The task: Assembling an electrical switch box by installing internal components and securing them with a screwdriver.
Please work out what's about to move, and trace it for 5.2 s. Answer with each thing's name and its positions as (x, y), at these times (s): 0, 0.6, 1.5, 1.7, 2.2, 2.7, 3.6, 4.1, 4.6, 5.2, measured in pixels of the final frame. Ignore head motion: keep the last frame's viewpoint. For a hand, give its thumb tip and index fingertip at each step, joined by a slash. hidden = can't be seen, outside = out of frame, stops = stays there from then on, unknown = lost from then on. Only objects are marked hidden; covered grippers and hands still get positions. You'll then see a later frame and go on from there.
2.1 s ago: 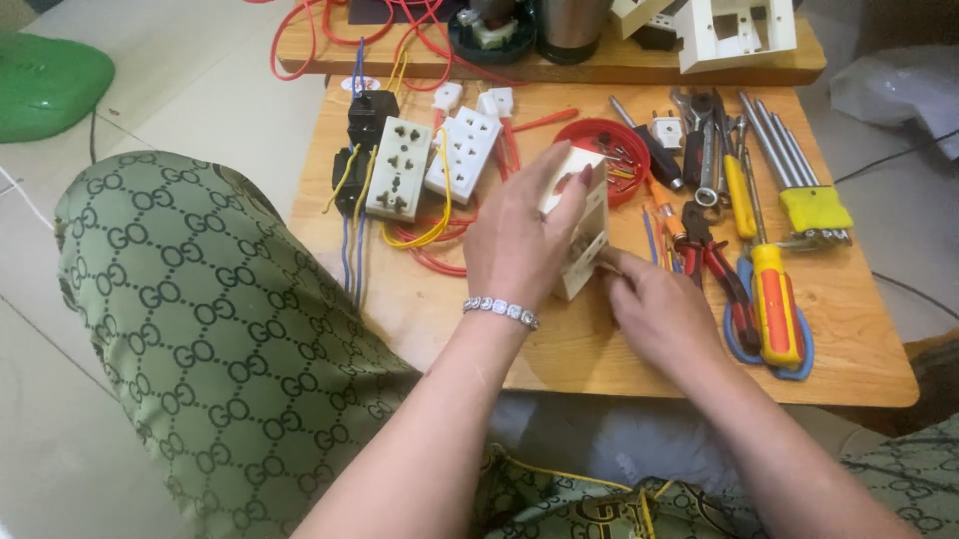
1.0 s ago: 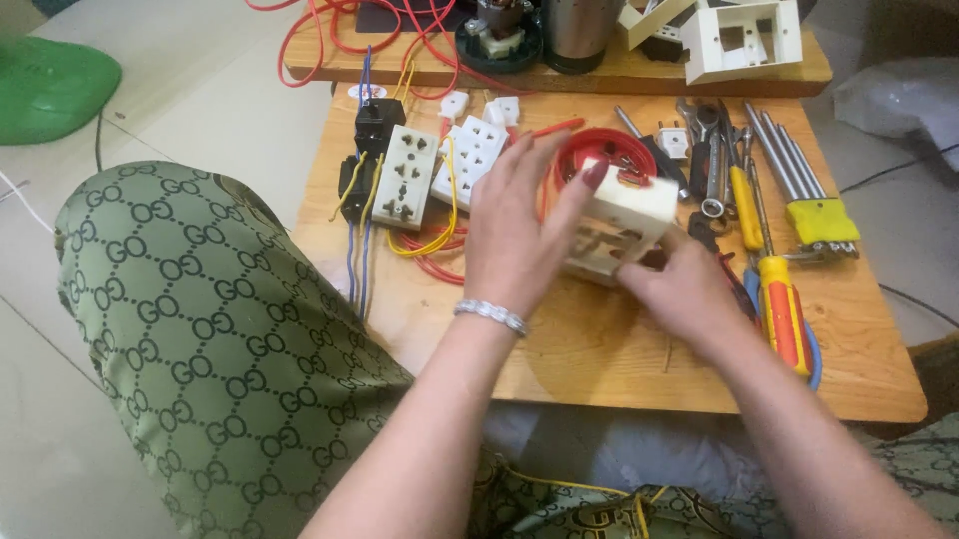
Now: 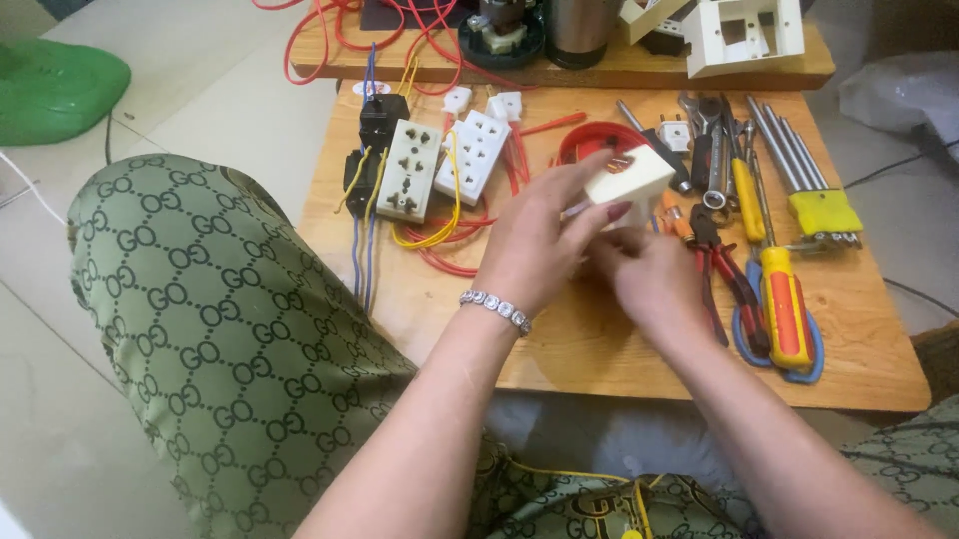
left hand: (622, 209)/(609, 148) (620, 209)/(607, 150) (622, 216)/(612, 155) (622, 216)/(614, 157) (625, 215)/(614, 156) (623, 216)/(616, 156) (622, 218)/(613, 160) (613, 220)/(606, 124) (574, 276)/(574, 214) (580, 279)/(571, 225)
right hand: (592, 246)/(594, 245) (613, 253)/(617, 245) (612, 265)/(615, 258) (616, 250)/(620, 247) (587, 262)/(598, 254) (615, 252)/(625, 250) (622, 255)/(630, 248) (609, 252)/(621, 260) (620, 275)/(612, 256) (617, 279)/(628, 278)

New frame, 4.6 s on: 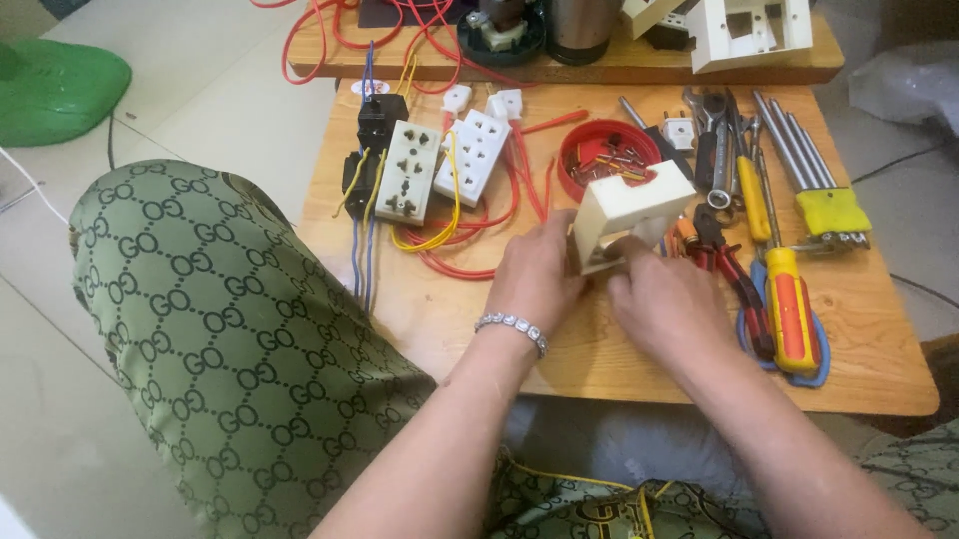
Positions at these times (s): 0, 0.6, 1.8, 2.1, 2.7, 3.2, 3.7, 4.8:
left hand: (578, 279)/(578, 217) (584, 282)/(574, 228) (581, 278)/(573, 234) (582, 278)/(574, 234) (585, 280)/(577, 242) (577, 276)/(581, 239) (584, 277)/(585, 238) (583, 280)/(586, 231)
right hand: (625, 278)/(616, 259) (622, 283)/(632, 281) (602, 288)/(606, 290) (590, 280)/(596, 289) (624, 274)/(627, 279) (623, 269)/(605, 264) (618, 275)/(607, 269) (637, 268)/(640, 278)

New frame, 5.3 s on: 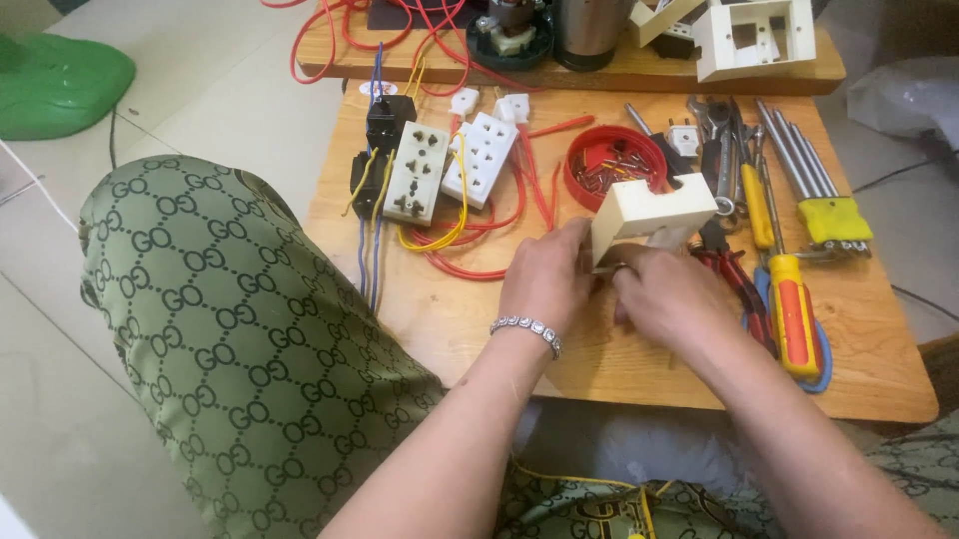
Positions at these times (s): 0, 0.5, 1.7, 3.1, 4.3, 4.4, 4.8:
cream plastic switch box: (650, 217) (661, 224) (674, 229) (670, 232) stops
left hand: (581, 278)/(584, 232) (587, 273)/(599, 233) (583, 227)/(592, 205) (580, 232)/(590, 204) (579, 248)/(590, 207) (578, 247)/(588, 212) (571, 245)/(586, 208)
right hand: (625, 282)/(607, 276) (632, 291)/(629, 265) (598, 293)/(610, 303) (635, 245)/(633, 209) (602, 268)/(615, 274) (601, 253)/(636, 243) (619, 270)/(623, 239)

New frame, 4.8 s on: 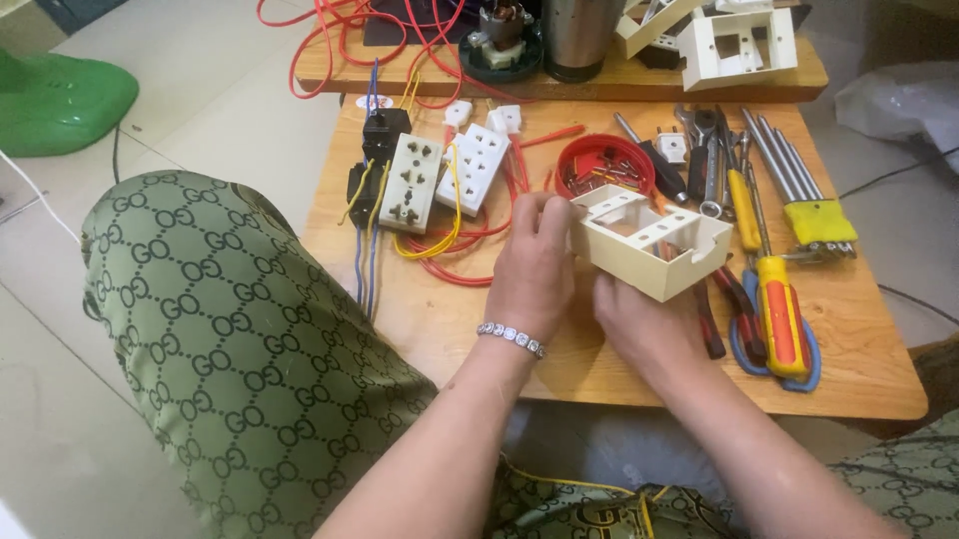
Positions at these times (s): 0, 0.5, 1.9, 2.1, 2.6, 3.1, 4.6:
cream plastic switch box: (652, 240) (653, 244) (596, 171) (605, 187) (632, 244) (623, 244) (620, 247)
small white cleaning wad: hidden hidden (587, 265) (658, 208) hidden hidden (641, 208)
left hand: (560, 253)/(572, 217) (565, 254)/(576, 217) (560, 235)/(541, 188) (571, 237)/(557, 188) (611, 275)/(598, 231) (601, 285)/(584, 239) (598, 285)/(582, 240)
right hand: (607, 275)/(610, 246) (610, 260)/(610, 242) (604, 270)/(600, 260) (667, 221)/(668, 184) (659, 214)/(664, 222) (650, 228)/(652, 230) (651, 208)/(660, 210)

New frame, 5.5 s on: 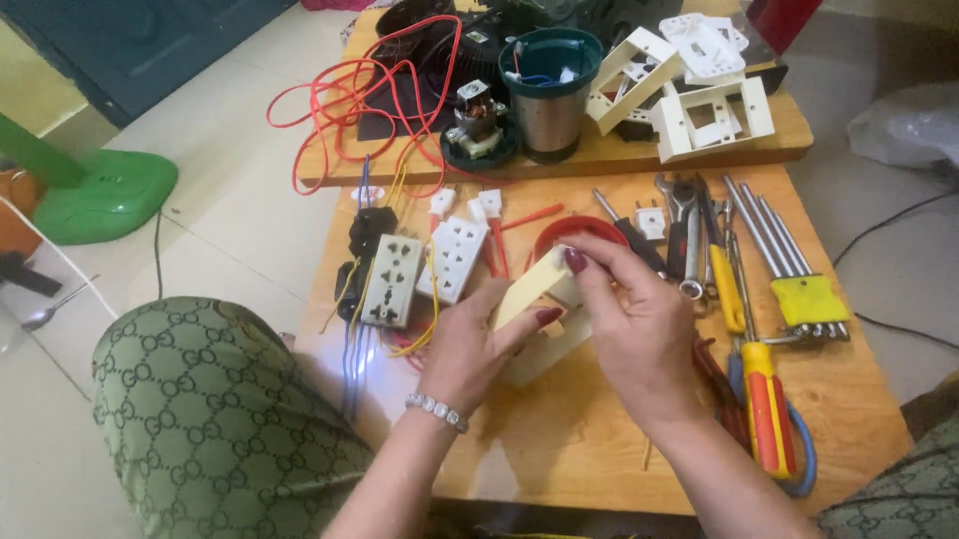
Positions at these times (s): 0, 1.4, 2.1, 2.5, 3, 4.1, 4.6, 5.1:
cream plastic switch box: (542, 305) (453, 237) (425, 223) (421, 200) stops
white plastic switch box: (713, 118) (713, 118) (713, 118) (713, 118) (698, 119) (525, 319) (542, 343) (544, 361)
small white cleaning wad: (566, 256) (580, 270) (622, 260) (693, 183) (678, 173) hidden (649, 330) (611, 330)
left hand: (556, 316)/(529, 299) (460, 229)/(444, 227) (444, 219)/(385, 229) (498, 228)/(426, 194) (538, 275)/(521, 219) (550, 336)/(509, 321) (529, 342)/(509, 324) (529, 348)/(498, 310)
right hand: (573, 264)/(561, 246) (587, 269)/(590, 259) (631, 245)/(641, 243) (694, 157)/(687, 157) (684, 152)/(675, 152) (590, 321)/(578, 345) (653, 341)/(642, 310) (618, 349)/(610, 318)

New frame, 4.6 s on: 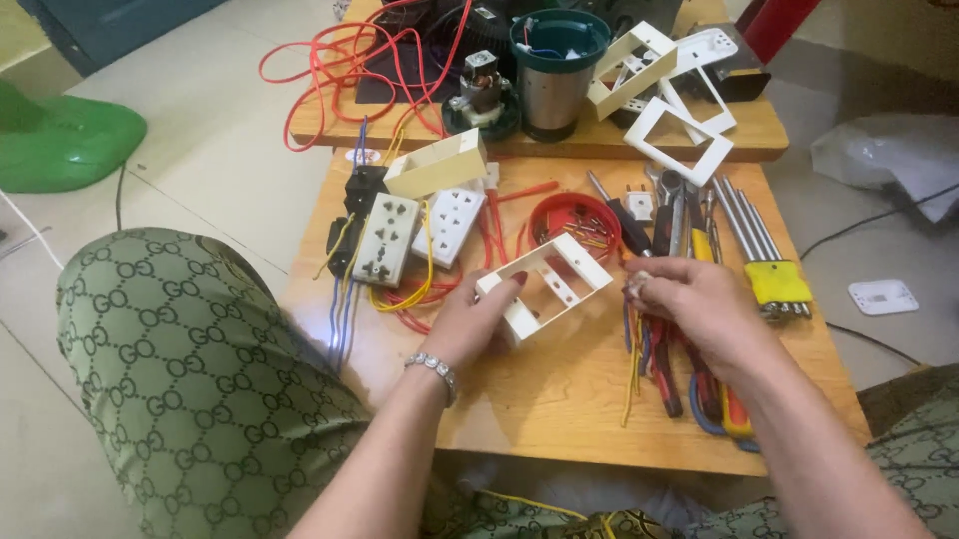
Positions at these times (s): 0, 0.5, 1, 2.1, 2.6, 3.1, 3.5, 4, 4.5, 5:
white plastic switch box: (544, 284) (546, 301) (554, 296) (565, 293) (558, 291) (546, 294) (550, 293) (567, 283) stops
small white cleaning wad: (637, 283) (603, 283) (587, 285) (581, 279) (563, 256) (548, 253) (537, 251) (563, 261) (590, 271) (619, 282)
left hand: (531, 285)/(510, 278) (530, 292)/(502, 264) (560, 335)/(518, 262) (562, 329)/(540, 263) (561, 327)/(535, 262) (550, 332)/(500, 272) (559, 328)/(513, 269) (537, 324)/(508, 252) (543, 317)/(515, 261) (564, 331)/(515, 253)
right hand: (640, 289)/(631, 268) (608, 298)/(603, 274) (599, 311)/(588, 287) (583, 290)/(585, 284) (575, 266)/(573, 257) (546, 269)/(545, 262) (547, 256)/(547, 248) (529, 318)/(527, 315) (543, 314)/(538, 306) (621, 285)/(624, 285)

